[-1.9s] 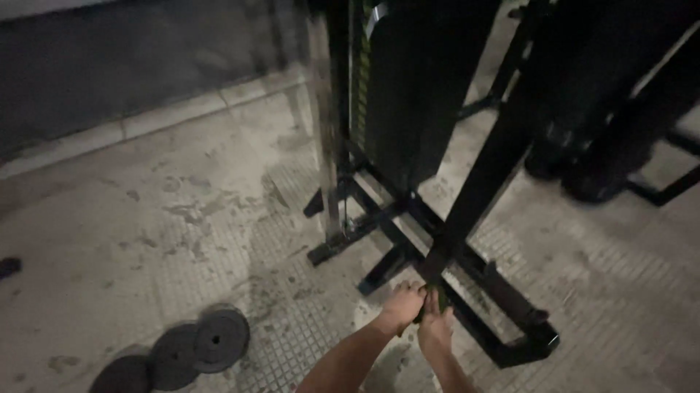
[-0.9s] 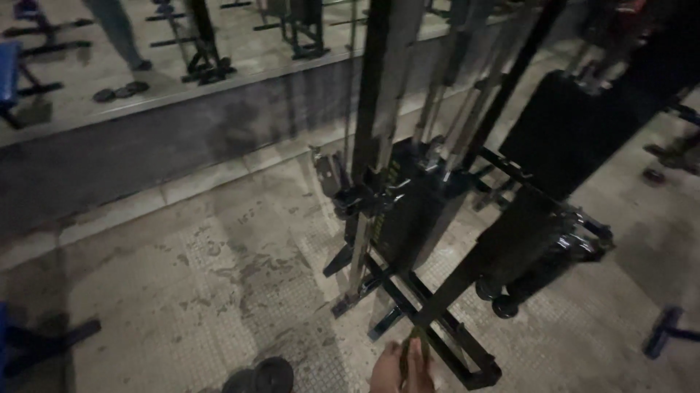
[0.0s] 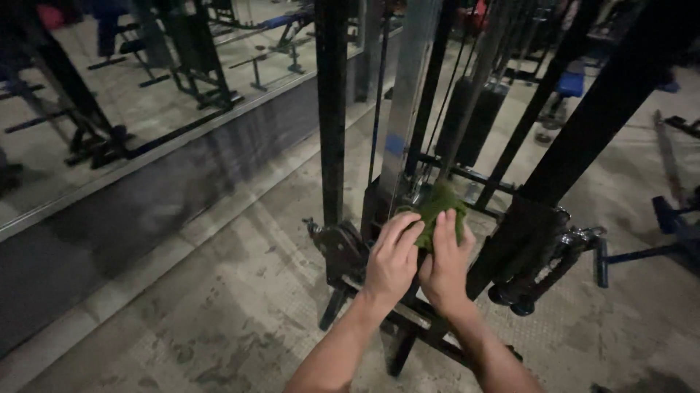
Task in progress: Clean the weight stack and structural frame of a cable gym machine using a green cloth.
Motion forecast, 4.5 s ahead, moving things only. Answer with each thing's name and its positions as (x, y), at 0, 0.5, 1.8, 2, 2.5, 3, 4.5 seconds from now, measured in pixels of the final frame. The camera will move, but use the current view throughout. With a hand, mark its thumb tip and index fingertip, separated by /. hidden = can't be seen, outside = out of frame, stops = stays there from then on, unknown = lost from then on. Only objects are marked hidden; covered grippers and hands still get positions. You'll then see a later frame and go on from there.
green cloth: (435, 213) (415, 165) (449, 67) (449, 81) (456, 30) hidden (471, 28)
left hand: (409, 240)/(418, 223) (381, 184)/(390, 165) (420, 81)/(430, 55) (425, 96)/(432, 69) (440, 60)/(439, 31) outside (451, 45)/(464, 13)
right hand: (435, 252)/(442, 215) (419, 204)/(418, 168) (423, 108)/(435, 66) (430, 118)/(439, 82) (431, 73)/(436, 27) (461, 6)/outside (452, 68)/(464, 23)

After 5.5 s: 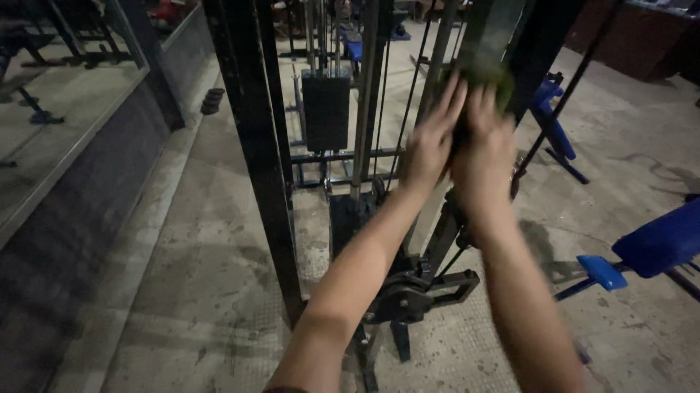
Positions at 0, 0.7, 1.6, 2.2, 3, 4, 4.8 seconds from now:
green cloth: (479, 87) (447, 177) (445, 167) (443, 183) (422, 219) (425, 201) (426, 207)
left hand: (459, 126)/(467, 89) (424, 195)/(435, 171) (423, 192)/(428, 168) (421, 199)/(426, 176) (405, 237)/(403, 214) (407, 215)/(404, 189) (414, 217)/(409, 201)
right hand: (474, 129)/(477, 86) (436, 214)/(441, 176) (421, 206)/(440, 166) (426, 214)/(436, 181) (425, 238)/(424, 221) (419, 220)/(421, 209) (431, 220)/(434, 214)

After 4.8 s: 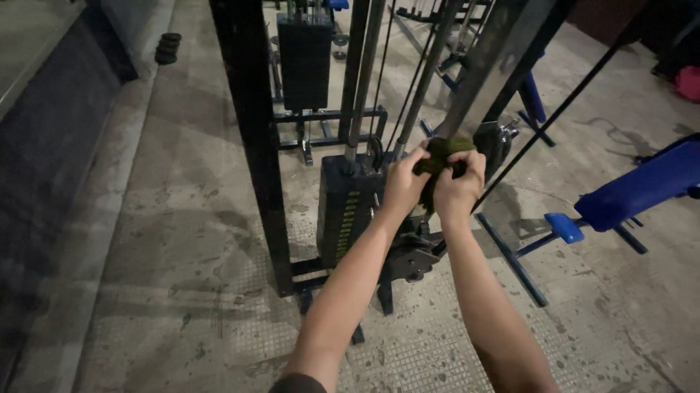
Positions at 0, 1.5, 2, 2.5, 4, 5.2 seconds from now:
green cloth: (445, 157) (207, 250) (196, 242) (184, 188) (246, 82) (306, 72)
left hand: (432, 168)/(427, 152) (190, 282)/(185, 248) (171, 258)/(176, 241) (166, 206)/(174, 189) (236, 86)/(241, 84) (298, 72)/(300, 75)
right hand: (451, 170)/(455, 164) (212, 272)/(191, 246) (196, 260)/(191, 229) (173, 206)/(176, 182) (226, 90)/(242, 78) (294, 82)/(302, 68)

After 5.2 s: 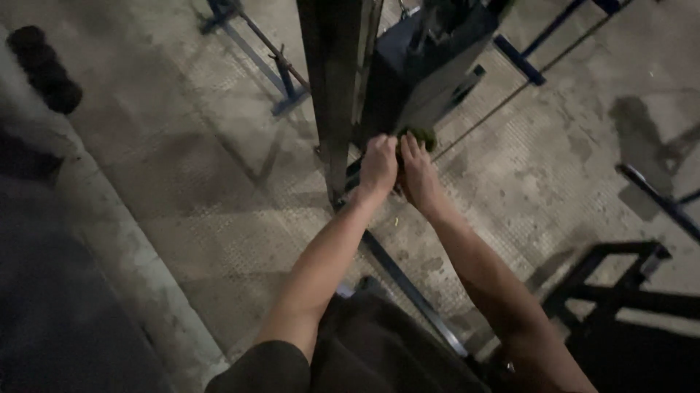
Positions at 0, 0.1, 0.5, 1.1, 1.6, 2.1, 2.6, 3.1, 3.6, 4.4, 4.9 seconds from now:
green cloth: (413, 142) (413, 109) (429, 57) (408, 53) (408, 58) (410, 54) (415, 77) (418, 73) (433, 70) (454, 53) (444, 55)
left hand: (395, 148)/(393, 144) (397, 110)/(395, 105) (402, 69)/(405, 51) (402, 96)/(403, 66) (401, 65)/(395, 44) (404, 67)/(401, 47) (420, 105)/(416, 81) (422, 90)/(414, 74) (440, 105)/(425, 88) (454, 74)/(442, 61) (431, 87)/(425, 70)
right hand: (398, 173)/(402, 137) (403, 145)/(405, 102) (406, 96)/(415, 60) (439, 75)/(424, 49) (407, 91)/(405, 64) (416, 78)/(417, 66) (436, 116)/(430, 87) (440, 112)/(431, 82) (443, 89)/(438, 77) (477, 66)/(463, 49) (466, 71)/(458, 54)

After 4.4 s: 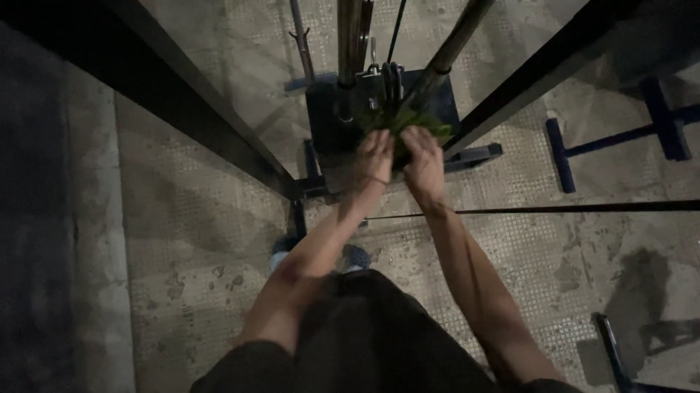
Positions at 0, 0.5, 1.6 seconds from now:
left hand: (396, 152)/(391, 132) (376, 150)/(380, 131) (381, 132)/(401, 109)
right hand: (415, 156)/(407, 133) (402, 155)/(395, 135) (433, 258)/(400, 245)

